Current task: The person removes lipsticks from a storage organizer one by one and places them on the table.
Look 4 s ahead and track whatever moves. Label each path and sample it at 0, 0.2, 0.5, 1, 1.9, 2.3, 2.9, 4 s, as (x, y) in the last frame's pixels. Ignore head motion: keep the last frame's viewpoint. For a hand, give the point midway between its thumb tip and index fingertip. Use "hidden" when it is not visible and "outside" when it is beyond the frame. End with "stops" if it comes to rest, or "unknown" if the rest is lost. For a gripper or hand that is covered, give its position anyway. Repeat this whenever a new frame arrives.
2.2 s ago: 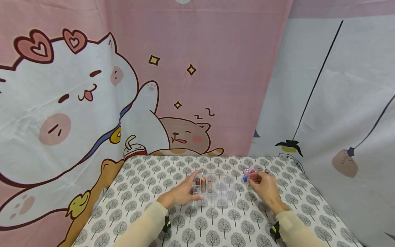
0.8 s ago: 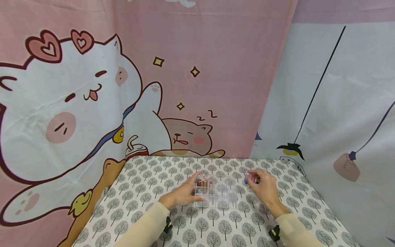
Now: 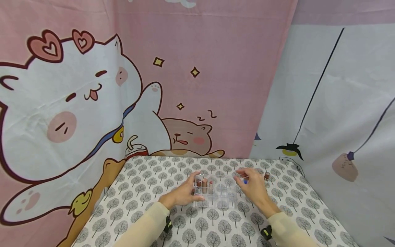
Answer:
right hand: (240, 175) (236, 177) (231, 178) (223, 180) (217, 183) stops

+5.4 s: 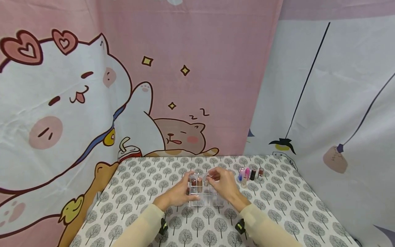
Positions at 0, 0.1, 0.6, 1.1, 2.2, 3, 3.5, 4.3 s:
pale pink lipstick with clear cap: (206, 183) (207, 182) (212, 180) (216, 179) (228, 175) (240, 174) (248, 175) (252, 179)
right hand: (212, 177) (212, 176) (217, 175) (222, 174) (235, 169) (248, 169) (255, 170) (258, 175)

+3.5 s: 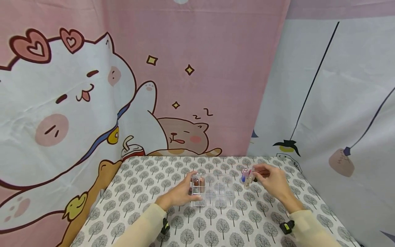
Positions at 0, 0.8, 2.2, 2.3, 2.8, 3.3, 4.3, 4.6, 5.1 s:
right hand: (258, 171) (262, 176) (260, 179) (260, 179) (259, 178) (260, 173) (244, 173) (239, 174) (228, 176)

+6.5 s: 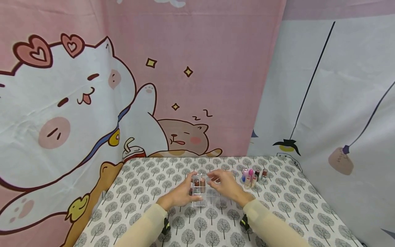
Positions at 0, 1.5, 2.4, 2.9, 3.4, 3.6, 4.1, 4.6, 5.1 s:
tan-brown lipstick tube: (203, 185) (202, 184) (203, 184) (202, 183) (202, 181) (202, 181) (204, 180) (211, 178) (219, 176)
right hand: (211, 180) (207, 184) (206, 182) (206, 179) (206, 178) (206, 177) (208, 175) (215, 174) (224, 171)

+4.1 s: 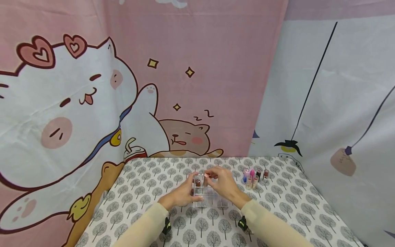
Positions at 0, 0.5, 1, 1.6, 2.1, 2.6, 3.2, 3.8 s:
tan-brown lipstick tube: (206, 180) (212, 179) (221, 176) (229, 174) (239, 172) (250, 172) (260, 169) (266, 171)
right hand: (210, 176) (217, 174) (226, 172) (236, 169) (247, 168) (259, 166) (267, 164) (273, 166)

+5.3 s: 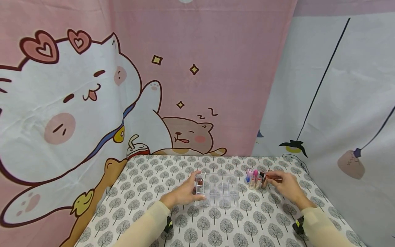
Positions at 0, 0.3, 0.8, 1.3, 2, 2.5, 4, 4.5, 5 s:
right hand: (272, 179) (271, 179) (272, 178) (273, 177) (271, 172) (264, 169) (235, 175) (227, 177) (222, 178)

